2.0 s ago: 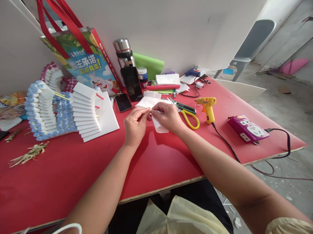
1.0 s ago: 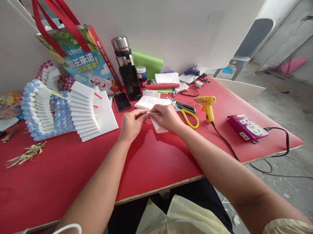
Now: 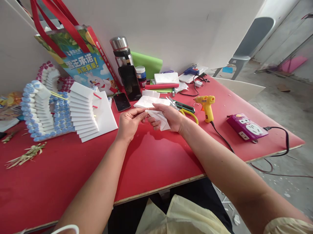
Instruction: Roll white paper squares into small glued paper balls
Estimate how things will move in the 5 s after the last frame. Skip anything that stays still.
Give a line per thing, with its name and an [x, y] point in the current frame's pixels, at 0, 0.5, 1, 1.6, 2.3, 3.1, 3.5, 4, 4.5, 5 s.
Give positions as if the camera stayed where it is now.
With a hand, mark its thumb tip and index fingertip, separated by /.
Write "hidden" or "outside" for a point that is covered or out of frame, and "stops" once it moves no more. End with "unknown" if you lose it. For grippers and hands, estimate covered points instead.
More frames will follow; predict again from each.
white tissue paper square: [159, 120] [147, 111] [148, 111] [148, 112] [147, 113] [147, 115] [147, 112] [147, 112] [155, 114] [151, 112]
right hand: [151, 105]/[148, 114] [146, 111]/[148, 117] [152, 113]/[150, 117] [151, 114]/[151, 117] [151, 113]/[154, 116] [149, 116]/[149, 119] [150, 113]/[151, 116] [150, 114]/[150, 115] [151, 105]/[148, 111] [149, 113]/[153, 115]

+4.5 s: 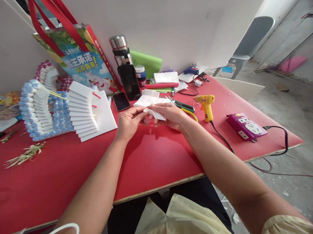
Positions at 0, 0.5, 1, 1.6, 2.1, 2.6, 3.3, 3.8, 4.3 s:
white tissue paper square: [155, 114] [150, 111] [150, 112] [150, 113] [150, 114] [150, 114] [150, 111] [152, 111] [148, 112]
right hand: [150, 105]/[148, 110] [148, 112]/[152, 114] [151, 114]/[149, 114] [151, 115]/[148, 116] [148, 116]/[148, 119] [148, 115]/[148, 118] [153, 106]/[155, 110] [148, 114]/[146, 106] [151, 115]/[150, 115]

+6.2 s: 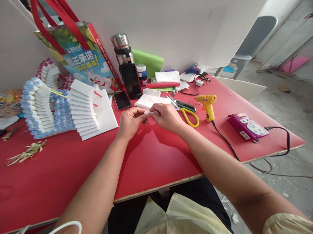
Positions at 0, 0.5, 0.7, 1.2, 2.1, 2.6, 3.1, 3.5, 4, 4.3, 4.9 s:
right hand: [154, 114]/[152, 116] [151, 114]/[151, 116] [152, 115]/[150, 117] [152, 113]/[151, 115] [154, 113]/[154, 117] [154, 102]/[154, 110] [151, 109]/[155, 112] [151, 112]/[155, 114] [151, 111]/[154, 112] [152, 104]/[153, 112] [149, 110]/[153, 114]

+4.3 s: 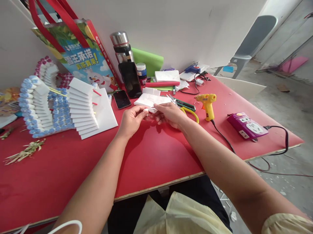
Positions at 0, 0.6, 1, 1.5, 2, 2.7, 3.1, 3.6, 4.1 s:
left hand: [150, 110]/[151, 109] [150, 112]/[152, 111] [150, 110]/[151, 110] [151, 110]/[149, 109] [151, 111]/[150, 108] [151, 113]/[150, 113] [151, 116]/[148, 118] [149, 114]/[146, 115] [151, 114]/[150, 112]
right hand: [152, 103]/[153, 111] [149, 109]/[152, 113] [152, 110]/[154, 117] [152, 110]/[150, 113] [152, 110]/[151, 114] [152, 112]/[149, 115] [152, 115]/[147, 119] [149, 114]/[145, 120] [150, 112]/[148, 118]

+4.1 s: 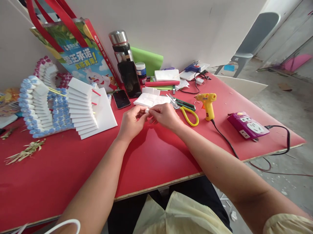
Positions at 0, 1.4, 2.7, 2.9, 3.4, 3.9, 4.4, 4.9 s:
white tissue paper square: [147, 111] [148, 111] [146, 109] [140, 109] [137, 109] [143, 111] [139, 108] [139, 108]
yellow hot glue gun: [208, 102] [208, 102] [208, 102] [208, 102] [208, 102] [209, 101] [172, 87] [163, 106]
left hand: [150, 114]/[149, 112] [151, 109]/[152, 111] [144, 109]/[144, 108] [138, 107]/[140, 108] [138, 110]/[139, 107] [140, 111]/[144, 110] [138, 108]/[139, 110] [139, 107]/[139, 110]
right hand: [149, 112]/[147, 118] [152, 111]/[153, 115] [152, 107]/[157, 114] [164, 103]/[171, 113] [207, 115]/[217, 115] [203, 111]/[206, 111] [170, 91]/[168, 102] [159, 111]/[165, 121]

